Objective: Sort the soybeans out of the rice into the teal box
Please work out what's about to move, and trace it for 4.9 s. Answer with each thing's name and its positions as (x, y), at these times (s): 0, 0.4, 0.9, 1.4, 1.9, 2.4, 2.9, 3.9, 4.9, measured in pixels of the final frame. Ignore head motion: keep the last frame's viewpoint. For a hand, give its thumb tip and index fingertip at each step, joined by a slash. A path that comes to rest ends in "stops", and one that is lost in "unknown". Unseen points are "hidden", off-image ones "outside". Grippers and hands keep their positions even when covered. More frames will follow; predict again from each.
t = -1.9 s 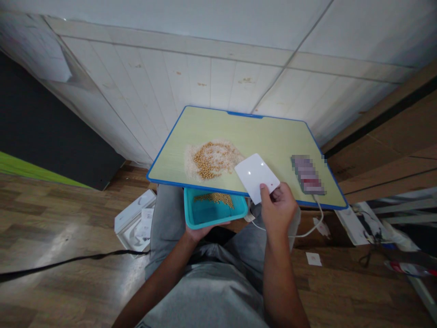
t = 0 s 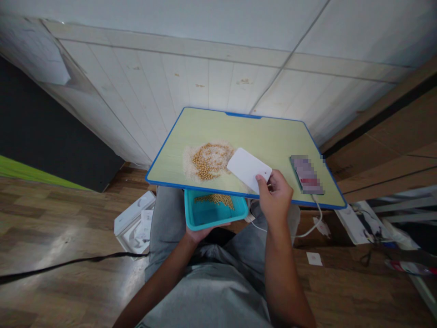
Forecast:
white plastic card: (249, 169) (249, 170) (248, 172) (248, 175) (249, 182) (246, 184) (250, 180) (233, 184) (237, 173)
right hand: (255, 175)/(256, 179) (256, 176)/(256, 180) (255, 176)/(256, 181) (256, 177)/(257, 183) (257, 186)/(257, 188) (256, 188)/(256, 192) (256, 184)/(257, 186) (244, 188)/(245, 195) (245, 178)/(244, 183)

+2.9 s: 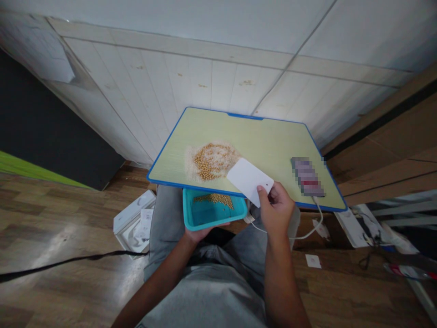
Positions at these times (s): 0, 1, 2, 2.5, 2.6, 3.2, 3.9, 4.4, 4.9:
white plastic card: (250, 181) (233, 186) (237, 174) (236, 176) (234, 177) (235, 182) (236, 185) (232, 186) (248, 180)
right hand: (256, 186)/(257, 188) (244, 190)/(246, 196) (246, 180)/(245, 184) (244, 180)/(243, 185) (243, 181)/(243, 186) (245, 185)/(244, 190) (246, 189)/(245, 192) (242, 189)/(241, 193) (254, 184)/(253, 188)

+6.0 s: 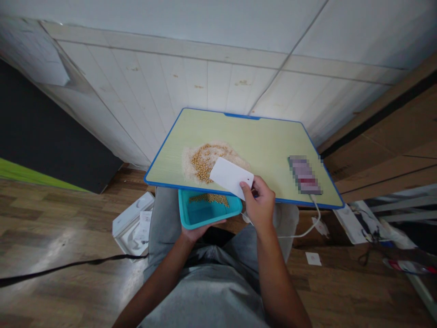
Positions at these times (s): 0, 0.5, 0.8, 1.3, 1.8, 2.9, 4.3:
right hand: (241, 181)/(239, 183) (240, 185)/(240, 189) (239, 187)/(239, 193) (244, 180)/(243, 183) (238, 183)/(237, 188) (244, 181)/(243, 182) (243, 183)/(242, 186)

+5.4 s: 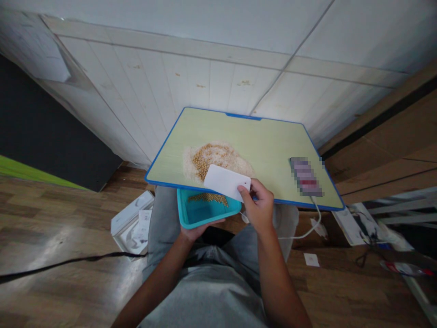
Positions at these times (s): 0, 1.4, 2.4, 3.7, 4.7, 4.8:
white plastic card: (227, 182) (232, 170) (226, 174) (237, 178) (230, 179) (229, 179)
right hand: (237, 185)/(237, 191) (241, 175)/(239, 177) (237, 175)/(234, 177) (248, 180)/(246, 181) (241, 181)/(238, 183) (241, 182)/(238, 183)

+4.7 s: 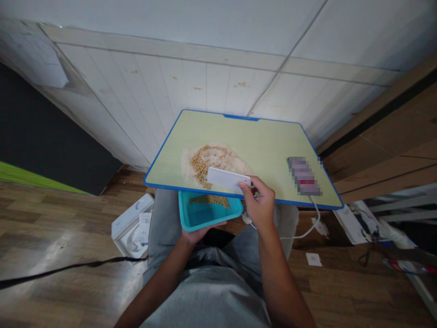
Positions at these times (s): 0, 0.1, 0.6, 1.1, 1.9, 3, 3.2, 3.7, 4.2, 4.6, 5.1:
white plastic card: (229, 179) (228, 180) (227, 181) (225, 184) (221, 183) (241, 179) (240, 177) (238, 178) (226, 183) stops
right hand: (240, 182)/(237, 184) (239, 183)/(236, 184) (239, 183)/(237, 185) (237, 185)/(234, 187) (232, 185)/(228, 185) (249, 183)/(247, 186) (249, 181)/(248, 185) (248, 181)/(246, 184) (239, 184)/(235, 185) (241, 185)/(240, 188) (236, 186)/(235, 191)

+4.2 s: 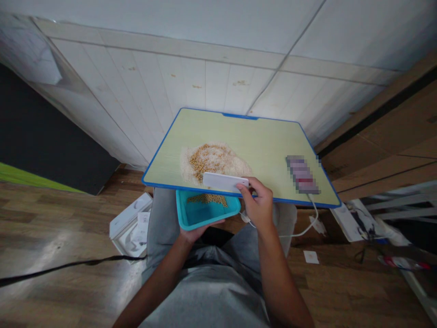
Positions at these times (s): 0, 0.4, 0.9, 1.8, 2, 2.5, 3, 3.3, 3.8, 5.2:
white plastic card: (225, 182) (229, 182) (228, 181) (231, 171) (229, 173) (224, 174) (225, 180) (227, 181) (228, 181) (223, 182)

